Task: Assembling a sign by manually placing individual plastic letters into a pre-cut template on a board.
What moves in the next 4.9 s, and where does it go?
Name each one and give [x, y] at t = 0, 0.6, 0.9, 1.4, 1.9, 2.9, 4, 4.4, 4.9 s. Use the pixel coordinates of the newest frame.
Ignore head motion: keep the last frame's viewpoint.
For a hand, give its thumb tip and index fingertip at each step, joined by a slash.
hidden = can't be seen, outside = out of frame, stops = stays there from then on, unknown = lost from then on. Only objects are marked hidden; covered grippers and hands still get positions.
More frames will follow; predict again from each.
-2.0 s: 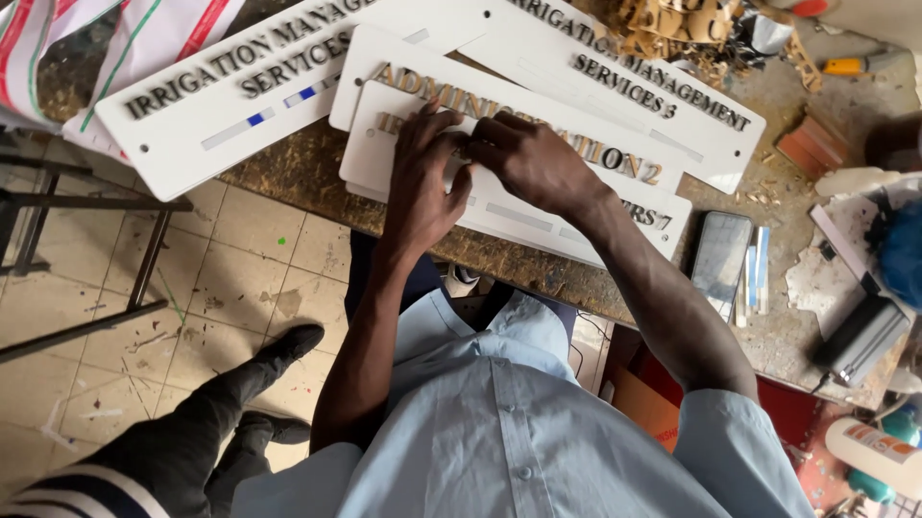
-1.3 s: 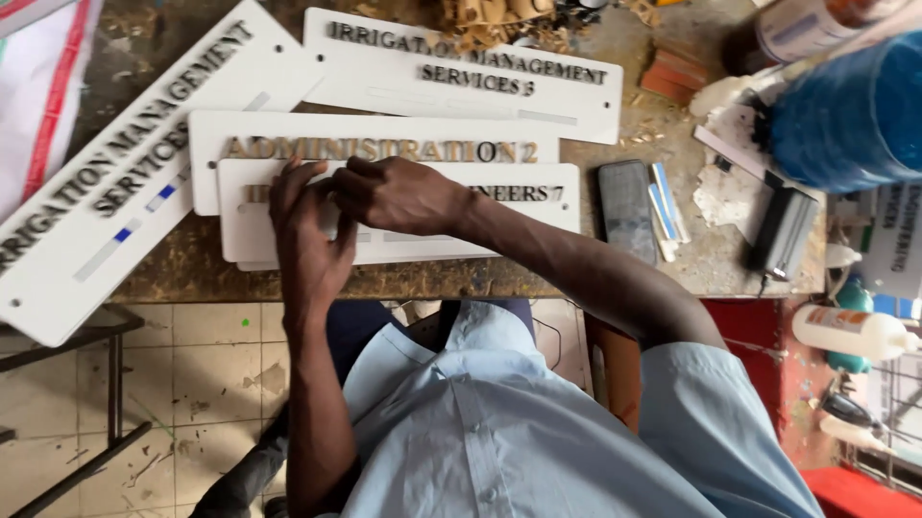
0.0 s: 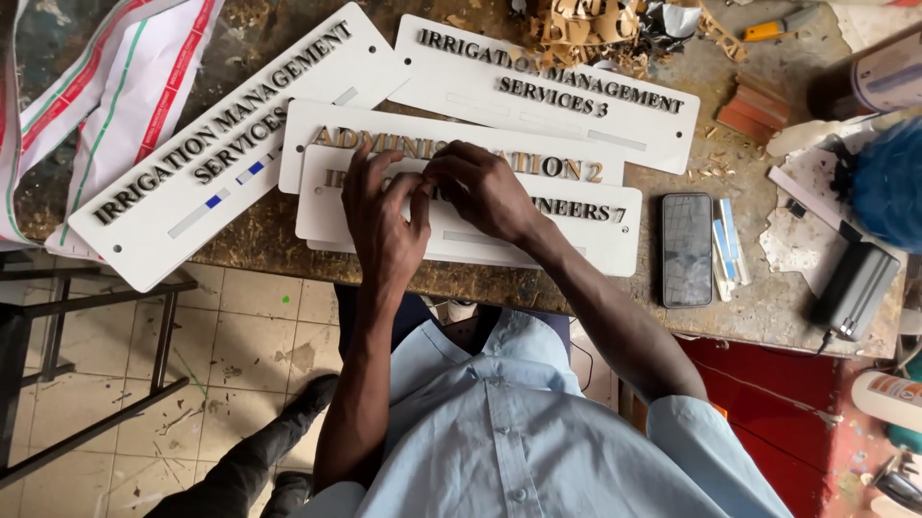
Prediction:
small scrap of brown backing paper: [428, 177] [478, 180] [534, 199] [756, 150] hidden hidden hidden hidden hidden
left hand: [425, 187]/[421, 188] [472, 184]/[477, 182] [533, 200]/[520, 198] [485, 190]/[482, 188] [386, 186]/[381, 181] [396, 201]/[391, 193] [398, 200]/[390, 193] [405, 199]/[394, 192] [407, 198]/[394, 192]
right hand: [440, 176]/[427, 175] [479, 184]/[474, 171] [548, 188]/[547, 182] [750, 171]/[750, 151] [612, 173]/[606, 166] [418, 224]/[422, 218] [410, 184]/[411, 187] [418, 186]/[413, 193] [418, 183]/[415, 192]

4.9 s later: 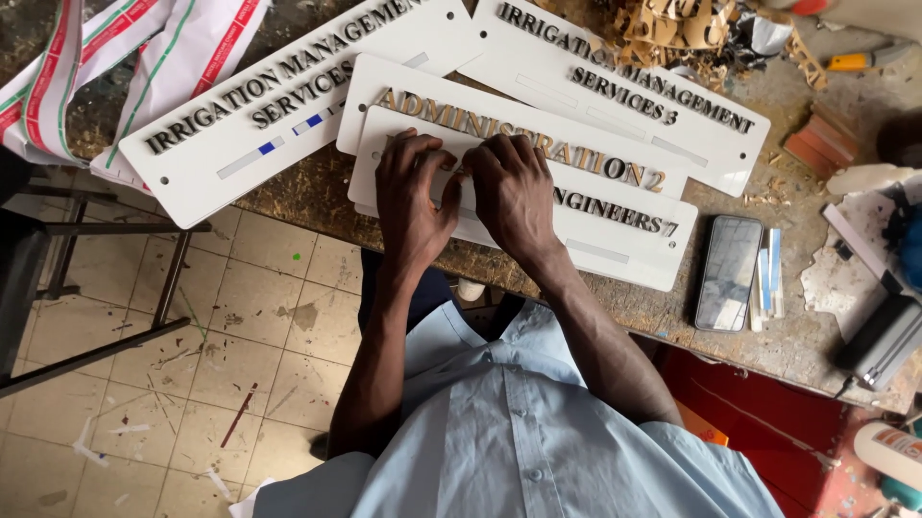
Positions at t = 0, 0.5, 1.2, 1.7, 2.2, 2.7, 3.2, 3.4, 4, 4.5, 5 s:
right hand: [476, 163]/[471, 170] [474, 162]/[469, 169] [471, 162]/[464, 170] [466, 164]/[460, 174] [470, 169]/[467, 172] [466, 181]/[465, 159] [470, 169]/[467, 169] [467, 167]/[467, 164] [467, 169]/[462, 171] [472, 170]/[466, 174] [474, 176]/[467, 181]

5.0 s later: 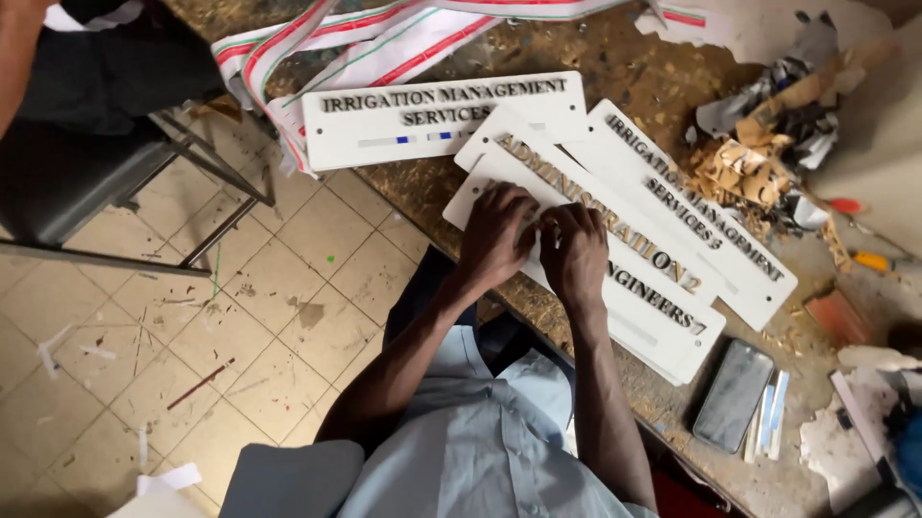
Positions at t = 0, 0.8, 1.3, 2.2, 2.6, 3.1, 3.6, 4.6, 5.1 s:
right hand: [550, 223]/[542, 224] [545, 227]/[544, 228] [550, 230]/[542, 226] [552, 223]/[543, 226] [558, 225]/[552, 223] [556, 222]/[544, 222] [546, 229]/[543, 220] [551, 224]/[550, 225] [570, 231]/[561, 224]

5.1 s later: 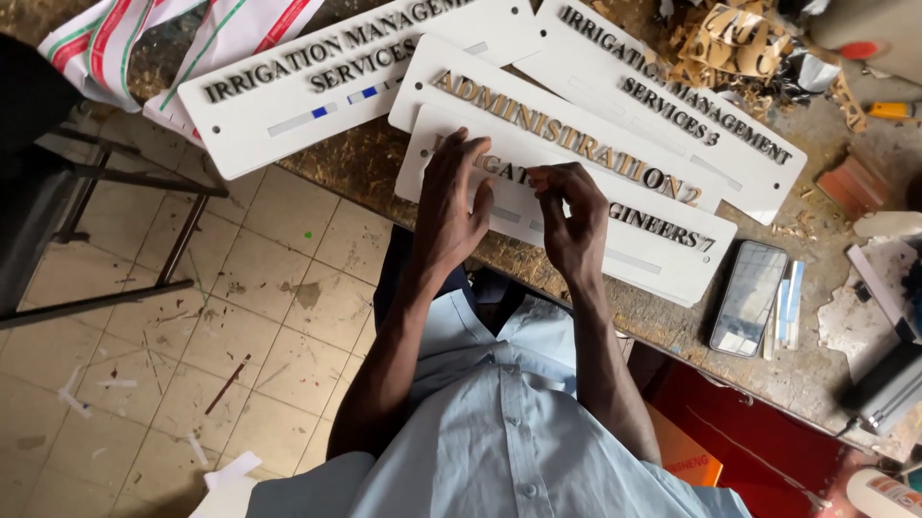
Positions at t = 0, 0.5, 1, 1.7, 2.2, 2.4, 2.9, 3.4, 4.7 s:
left hand: [484, 184]/[490, 148] [489, 172]/[490, 164] [490, 169]/[491, 165] [489, 171]/[491, 164] [488, 171]/[488, 163] [487, 175]/[488, 158] [503, 176]/[498, 159] [510, 189]/[517, 186] [489, 157]/[483, 138]
right hand: [543, 180]/[531, 174] [517, 151]/[506, 155] [497, 146]/[520, 160] [504, 151]/[508, 153] [496, 159]/[511, 152] [513, 160]/[518, 158] [543, 164]/[531, 166] [530, 182]/[510, 189] [497, 143]/[496, 141]

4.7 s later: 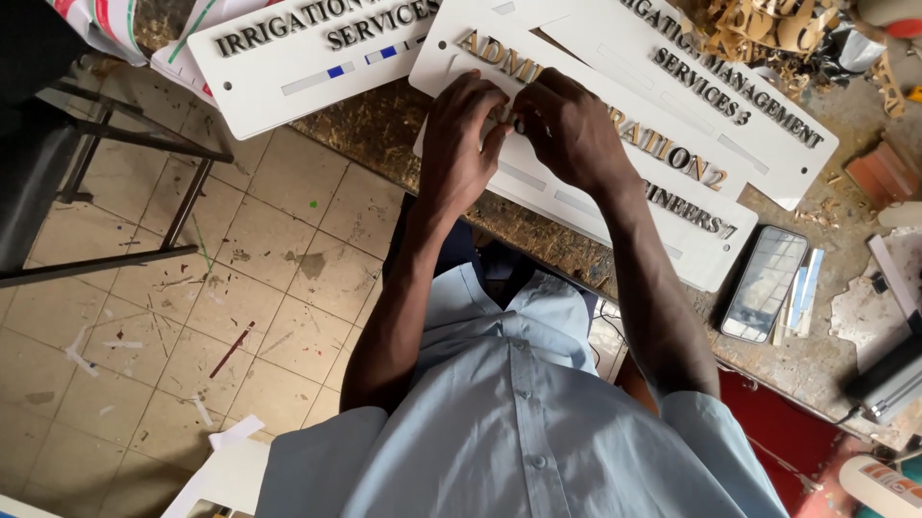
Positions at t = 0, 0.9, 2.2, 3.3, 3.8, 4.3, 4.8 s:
left hand: [510, 125]/[505, 104] [506, 124]/[505, 100] [506, 128]/[510, 122] [492, 111]/[493, 81] [496, 123]/[486, 89] stops
right hand: [520, 110]/[519, 108] [526, 109]/[518, 111] [531, 114]/[524, 119] [526, 103]/[521, 95] [497, 99]/[496, 100] [509, 103]/[502, 104] [519, 104]/[505, 101]

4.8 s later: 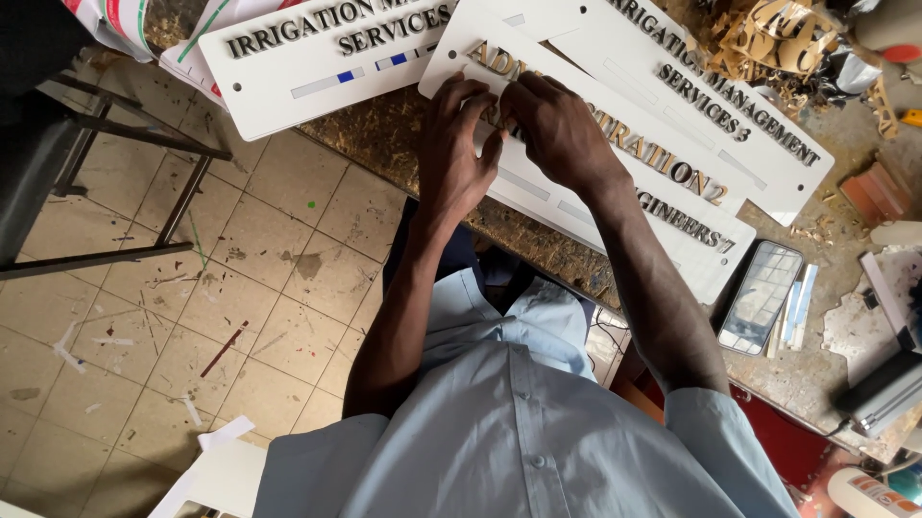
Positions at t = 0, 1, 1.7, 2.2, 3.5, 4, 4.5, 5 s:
left hand: [503, 130]/[494, 101] [504, 124]/[496, 120] [496, 119]/[484, 81] stops
right hand: [526, 114]/[513, 111] [509, 118]/[494, 116] [499, 104]/[495, 100] [500, 98]/[492, 100] [494, 100]/[489, 104] [499, 100]/[495, 108] [497, 103]/[489, 97] [510, 104]/[494, 113]

